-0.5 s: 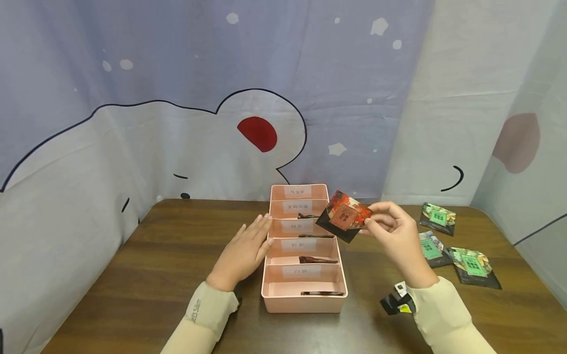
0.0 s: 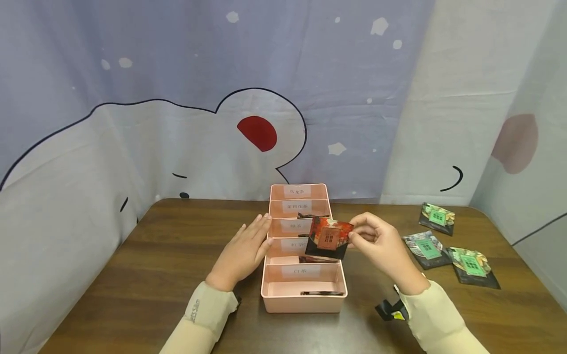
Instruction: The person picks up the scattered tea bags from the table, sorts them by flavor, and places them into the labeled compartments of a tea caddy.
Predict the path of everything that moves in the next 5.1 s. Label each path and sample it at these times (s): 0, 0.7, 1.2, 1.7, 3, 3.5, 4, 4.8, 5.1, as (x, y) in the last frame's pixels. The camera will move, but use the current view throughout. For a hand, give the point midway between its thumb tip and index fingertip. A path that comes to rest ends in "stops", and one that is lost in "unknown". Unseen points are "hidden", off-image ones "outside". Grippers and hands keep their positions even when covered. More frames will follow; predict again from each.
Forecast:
red and black tea bag: (329, 238) (321, 247) (320, 261) (320, 260) hidden hidden hidden hidden hidden
white and black tea bag: (413, 287) (413, 287) (413, 287) hidden hidden hidden (416, 298) (401, 284) (389, 273)
right hand: (345, 230) (340, 242) (338, 256) (340, 256) unknown

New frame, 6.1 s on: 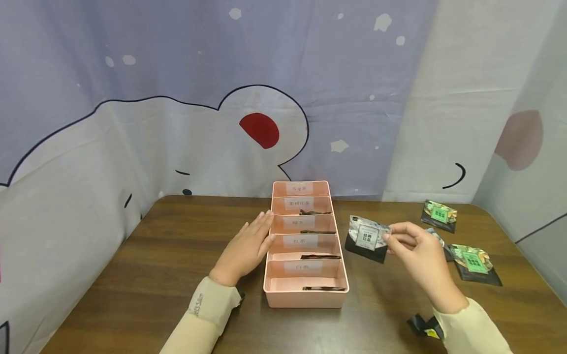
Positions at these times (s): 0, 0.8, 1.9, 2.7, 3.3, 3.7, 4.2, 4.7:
white and black tea bag: (368, 239) (345, 245) (326, 281) (324, 288) (324, 288) hidden hidden hidden
gray tea bag with green label: (439, 242) (439, 242) (439, 242) (439, 242) (439, 242) (430, 242) (422, 242) (425, 242)
right hand: (379, 233) (365, 244) (345, 275) (346, 278) (375, 242) (400, 230) (416, 229) (423, 234)

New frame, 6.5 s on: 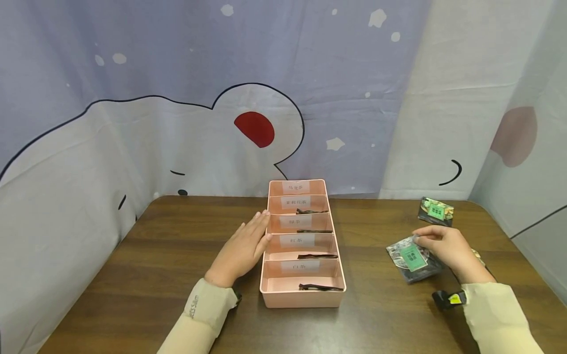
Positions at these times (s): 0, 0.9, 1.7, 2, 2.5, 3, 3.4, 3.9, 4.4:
gray tea bag with green label: (413, 259) (390, 242) (377, 229) (368, 216) (342, 202) (325, 206) (319, 219) (316, 226) (315, 230)
right hand: (408, 236) (402, 227) (390, 218) (384, 208) (362, 200) (345, 202) (337, 210) (334, 221) (331, 226)

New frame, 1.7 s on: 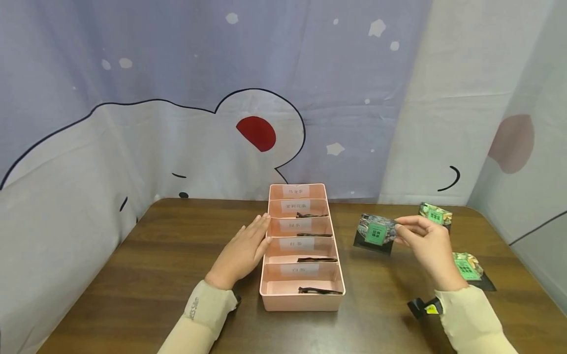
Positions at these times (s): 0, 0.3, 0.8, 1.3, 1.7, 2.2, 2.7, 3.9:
gray tea bag with green label: (376, 233) (367, 220) (341, 206) (325, 209) (318, 222) (316, 229) (315, 234) (315, 234)
right hand: (389, 222) (383, 212) (361, 203) (344, 206) (336, 214) (334, 224) (330, 230) (367, 227)

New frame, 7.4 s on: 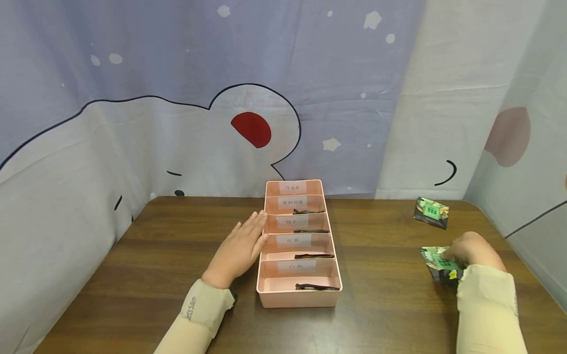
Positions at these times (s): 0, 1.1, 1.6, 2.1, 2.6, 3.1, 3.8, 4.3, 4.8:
green and yellow tea bag: (442, 263) (419, 251) (412, 243) (399, 229) (391, 218) (380, 213) (362, 204) (346, 186) (326, 177)
right hand: (443, 256) (423, 238) (413, 227) (406, 221) (401, 211) (391, 206) (373, 201) (357, 184) (338, 175)

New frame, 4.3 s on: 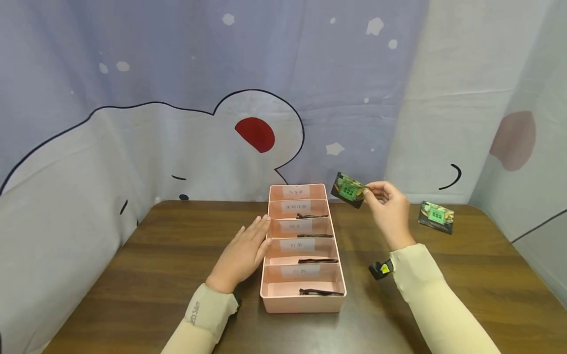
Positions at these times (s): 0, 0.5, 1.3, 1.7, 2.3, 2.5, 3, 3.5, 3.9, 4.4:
green and yellow tea bag: (349, 190) (329, 181) (310, 185) (311, 190) (310, 195) (310, 195) (309, 198) hidden hidden hidden
right hand: (360, 188) (342, 179) (321, 181) (320, 185) (320, 191) (320, 193) (322, 197) (336, 198) (354, 201) (384, 200)

